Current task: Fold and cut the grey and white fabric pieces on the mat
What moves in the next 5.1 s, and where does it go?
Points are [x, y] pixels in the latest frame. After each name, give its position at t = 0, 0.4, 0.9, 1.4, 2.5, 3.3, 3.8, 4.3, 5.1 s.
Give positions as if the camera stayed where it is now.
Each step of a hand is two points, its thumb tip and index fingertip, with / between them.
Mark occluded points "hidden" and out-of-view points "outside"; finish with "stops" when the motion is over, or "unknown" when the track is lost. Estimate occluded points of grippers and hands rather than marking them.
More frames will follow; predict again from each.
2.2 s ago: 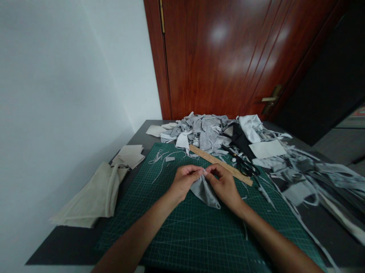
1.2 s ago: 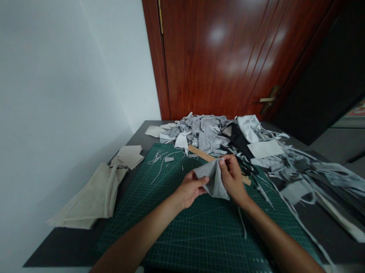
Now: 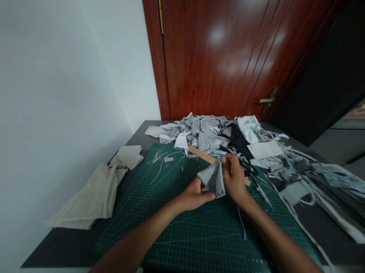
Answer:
grey folded fabric piece: [213, 179] [212, 176] [208, 178] [206, 181] [204, 180] [205, 185] [203, 192] [204, 192] [204, 181]
left hand: [218, 197]/[213, 172] [218, 194]/[197, 163] [208, 177]/[201, 177] [211, 184]/[208, 174] [190, 165]/[192, 168] [209, 180]/[198, 184] [207, 174]/[205, 184] [209, 176]/[206, 184] [201, 168]/[203, 172]
right hand: [222, 161]/[222, 162] [224, 158]/[223, 162] [220, 161]/[218, 165] [213, 168]/[212, 170] [211, 165]/[211, 168] [211, 166]/[211, 168] [205, 170]/[204, 173] [204, 170]/[205, 173] [206, 167]/[206, 169]

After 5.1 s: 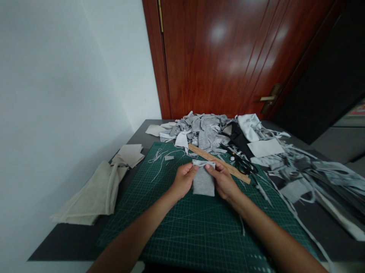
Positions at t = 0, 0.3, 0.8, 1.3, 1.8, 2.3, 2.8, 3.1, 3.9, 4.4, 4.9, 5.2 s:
grey folded fabric piece: [204, 179] [198, 171] [199, 172] [192, 179] [193, 178] [195, 180] [195, 179] [198, 178] [204, 188] [193, 173] [189, 167] [192, 166]
left hand: [200, 166]/[202, 170] [196, 164]/[196, 172] [194, 170]/[202, 169] [190, 170]/[196, 172] [192, 170]/[197, 173] [193, 171]/[195, 176] [195, 170]/[193, 177] [198, 164]/[198, 171] [204, 170]/[202, 178] [188, 157]/[190, 160] [180, 156]/[184, 156] [180, 157]/[184, 157]
right hand: [205, 165]/[206, 167] [202, 170]/[207, 161] [204, 171]/[201, 169] [198, 180]/[197, 181] [199, 178]/[208, 177] [204, 172]/[210, 174] [206, 166]/[210, 167] [204, 166]/[202, 165] [202, 168]/[207, 168] [211, 171]/[199, 164] [201, 175]/[200, 160] [201, 173]/[199, 165]

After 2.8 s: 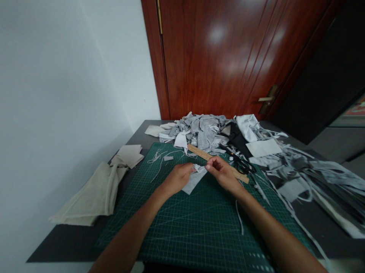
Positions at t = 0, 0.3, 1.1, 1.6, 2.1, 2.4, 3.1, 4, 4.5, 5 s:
grey folded fabric piece: [194, 179] [197, 178] [203, 188] [192, 173] [189, 167] [191, 167] [189, 165] [201, 170] [203, 171] [202, 176]
left hand: [194, 170]/[192, 177] [197, 164]/[197, 171] [203, 170]/[201, 178] [187, 158]/[189, 161] [179, 157]/[183, 157] [180, 157]/[184, 157] unknown
right hand: [205, 166]/[209, 167] [203, 166]/[201, 165] [201, 168]/[206, 168] [210, 171]/[198, 164] [200, 175]/[199, 161] [200, 173]/[199, 165] [206, 172]/[198, 164] [198, 175]/[195, 175] [201, 168]/[206, 167] [200, 170]/[203, 173]

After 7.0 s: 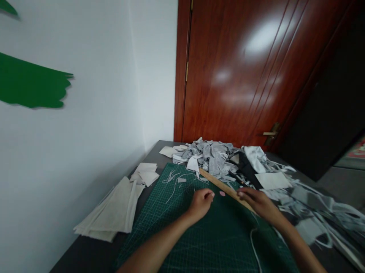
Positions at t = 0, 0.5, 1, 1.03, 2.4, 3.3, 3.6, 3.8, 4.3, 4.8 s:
white rectangular fabric piece: [168, 152] [168, 152] [168, 152] [168, 152] [209, 191] [225, 212] [227, 211] [232, 212] [236, 209] [236, 209]
wooden ruler: [227, 190] [227, 190] [227, 190] [227, 190] [227, 190] [227, 190] [229, 189] [229, 189] [231, 188] [214, 198]
left hand: [212, 195]/[214, 200] [195, 183]/[195, 188] [175, 157]/[173, 159] [175, 158]/[173, 160] [198, 176]/[200, 180] [213, 209]/[216, 196] [218, 221]/[215, 203] [222, 226]/[223, 205] [227, 242]/[230, 216] [205, 187]/[201, 188]
right hand: [239, 195]/[236, 196] [210, 203]/[214, 214] [205, 211]/[204, 216] [204, 211]/[203, 216] [217, 209]/[211, 189] [220, 214]/[215, 204] [231, 191]/[227, 188] [234, 194]/[232, 190] [240, 191]/[235, 189] [229, 199]/[229, 206]

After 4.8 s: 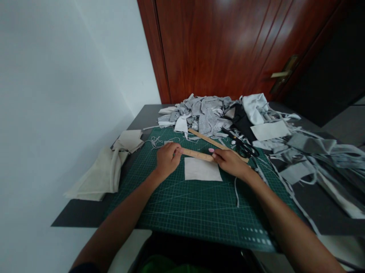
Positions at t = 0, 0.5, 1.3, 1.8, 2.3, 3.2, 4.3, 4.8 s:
wooden ruler: [198, 155] [201, 175] [194, 171] [191, 171] [193, 172] [194, 181] stops
pink tailor's chalk: [212, 150] [212, 150] [212, 150] [212, 150] [215, 148] [220, 145] [197, 176] [198, 175]
left hand: [184, 147]/[183, 148] [200, 184]/[205, 171] [194, 173]/[195, 172] [200, 174]/[196, 170] [200, 175]/[201, 169] [204, 193]/[204, 185] [217, 208]/[205, 187] [218, 208]/[205, 185]
right hand: [213, 155]/[213, 161] [210, 171]/[210, 172] [224, 158]/[225, 160] [239, 180]/[234, 166] [211, 151]/[206, 147] [216, 145]/[218, 145] [197, 176]/[193, 172] [198, 173]/[195, 170]

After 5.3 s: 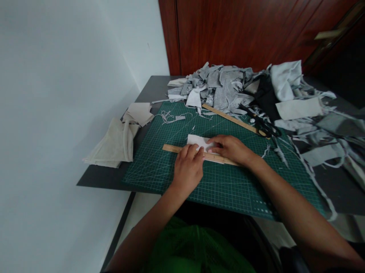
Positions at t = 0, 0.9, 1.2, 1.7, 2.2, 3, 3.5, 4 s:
pink tailor's chalk: [209, 150] [209, 151] [209, 151] [210, 152] [210, 151] [218, 153] stops
left hand: [203, 158]/[205, 150] [202, 160]/[204, 153] [205, 162]/[207, 152] [224, 178]/[218, 163] [226, 177]/[218, 162] [224, 175]/[217, 161] [217, 170]/[215, 163] [204, 161]/[215, 160]

